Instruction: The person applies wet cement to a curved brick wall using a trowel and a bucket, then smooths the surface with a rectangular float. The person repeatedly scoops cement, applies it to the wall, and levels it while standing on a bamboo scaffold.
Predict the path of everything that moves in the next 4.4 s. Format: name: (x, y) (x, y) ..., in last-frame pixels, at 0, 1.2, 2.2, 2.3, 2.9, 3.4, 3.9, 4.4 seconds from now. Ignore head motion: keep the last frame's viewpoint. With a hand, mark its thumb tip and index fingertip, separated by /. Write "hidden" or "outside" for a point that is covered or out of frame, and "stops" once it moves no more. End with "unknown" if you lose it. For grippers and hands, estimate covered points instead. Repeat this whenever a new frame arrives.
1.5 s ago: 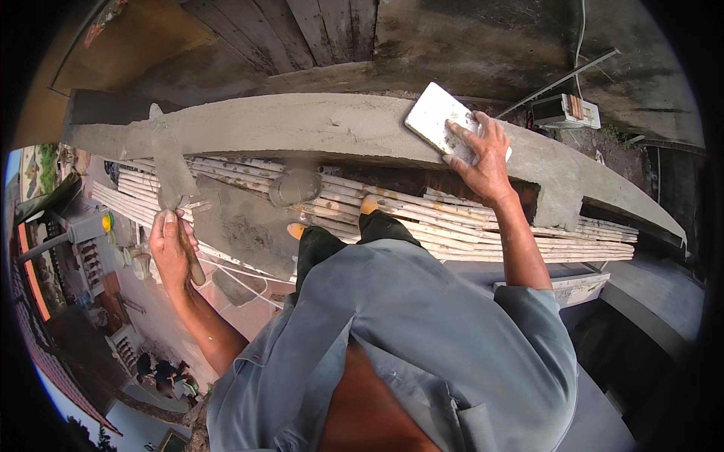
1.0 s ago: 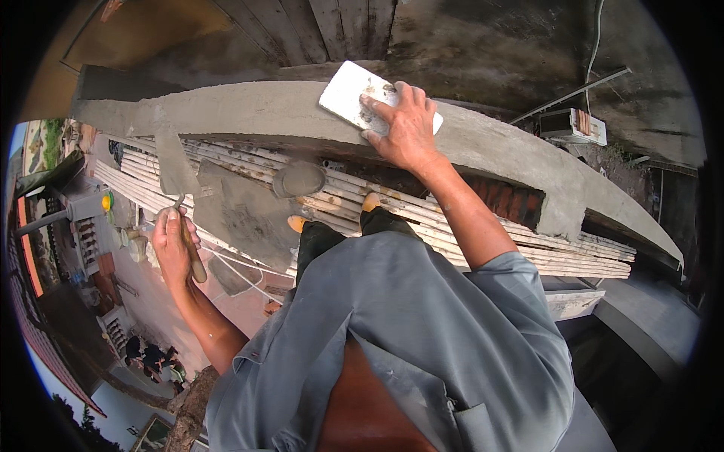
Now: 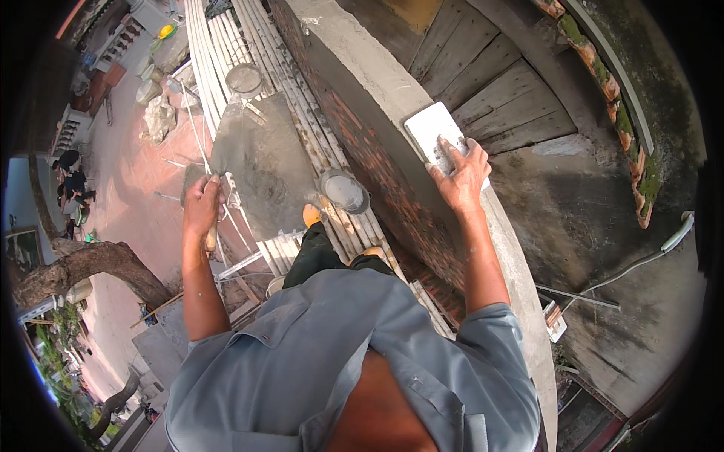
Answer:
pointed metal trowel with wooden handle: (197, 190) (185, 145) (184, 153) (187, 146) (207, 121) (218, 120) (242, 105) (244, 111)
white rectangular plastering float: (446, 147) (371, 57) (389, 49) (370, 50) (410, 97) (511, 238) (496, 216) (518, 286)
left hand: (215, 176)/(222, 185) (183, 158)/(186, 167) (178, 163)/(180, 173) (179, 159)/(182, 168) (197, 133)/(200, 143) (206, 133)/(210, 141) (226, 117)/(228, 128) (233, 122)/(234, 133)
right hand: (433, 170)/(444, 141) (360, 75)/(370, 53) (371, 53)/(388, 40) (355, 62)/(370, 46) (392, 112)/(410, 91) (495, 234)/(517, 234) (474, 222)/(497, 212) (504, 284)/(525, 281)

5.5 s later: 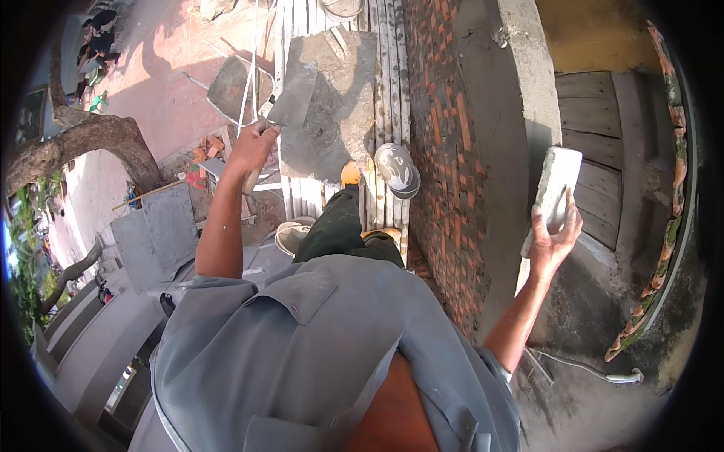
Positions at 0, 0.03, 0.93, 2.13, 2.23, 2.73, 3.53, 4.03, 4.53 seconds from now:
pointed metal trowel with wooden handle: (290, 111) (290, 108) (367, 130) (366, 125) (342, 129) (329, 149) (351, 135) (331, 114) (472, 169)
white rectangular plastering float: (553, 199) (553, 201) (433, 224) (421, 228) (421, 226) (415, 225) (416, 153) (449, 180) (488, 237)
left hand: (275, 130)/(275, 134) (278, 129)/(278, 131) (378, 151)/(374, 151) (374, 136)/(370, 140) (347, 145)/(339, 148) (337, 160)/(333, 167) (344, 173)/(343, 162) (324, 158)/(315, 147) (436, 194)/(441, 169)
right hand: (532, 201)/(563, 181) (530, 209)/(565, 188) (427, 235)/(441, 219) (416, 238)/(428, 228) (417, 237)/(427, 226) (413, 235)/(422, 223) (435, 159)/(416, 151) (473, 191)/(458, 172) (507, 249)/(499, 227)

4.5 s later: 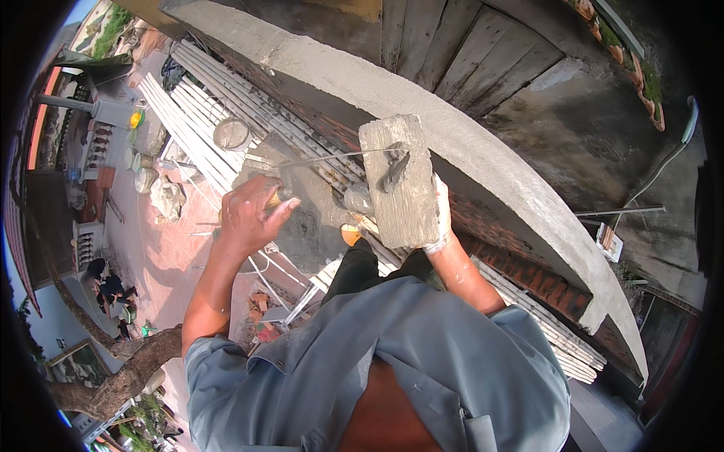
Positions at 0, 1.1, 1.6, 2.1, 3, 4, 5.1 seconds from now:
pointed metal trowel with wooden handle: (296, 164) (362, 142) (289, 108) (363, 142) (401, 150) (316, 86) (271, 73)
white rectangular plastering float: (400, 181) (420, 215) (421, 215) (494, 233) (529, 252) (387, 142) (403, 208)
left hand: (291, 202)/(279, 187) (348, 164)/(332, 161) (275, 118)/(273, 134) (344, 147)/(338, 165) (385, 158)/(368, 170) (280, 123)/(280, 98) (263, 76)/(259, 94)
right hand: (430, 170)/(400, 165) (443, 208)/(422, 203) (442, 207)/(423, 202) (518, 239)/(503, 224) (547, 264)/(536, 245) (424, 136)/(387, 126) (430, 200)/(402, 192)

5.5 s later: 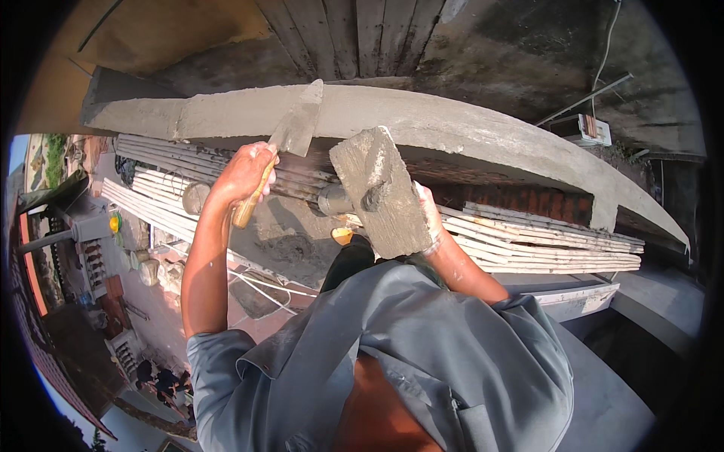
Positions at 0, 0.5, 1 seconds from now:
pointed metal trowel with wooden handle: (292, 136) (385, 153) (478, 139)
white rectangular plastering float: (381, 192) (442, 153) (499, 170)
left hand: (271, 148)/(272, 166) (358, 187)/(357, 188) (451, 209)/(452, 183)
right hand: (407, 180)/(376, 183) (465, 152)/(440, 137) (519, 180)/(499, 155)

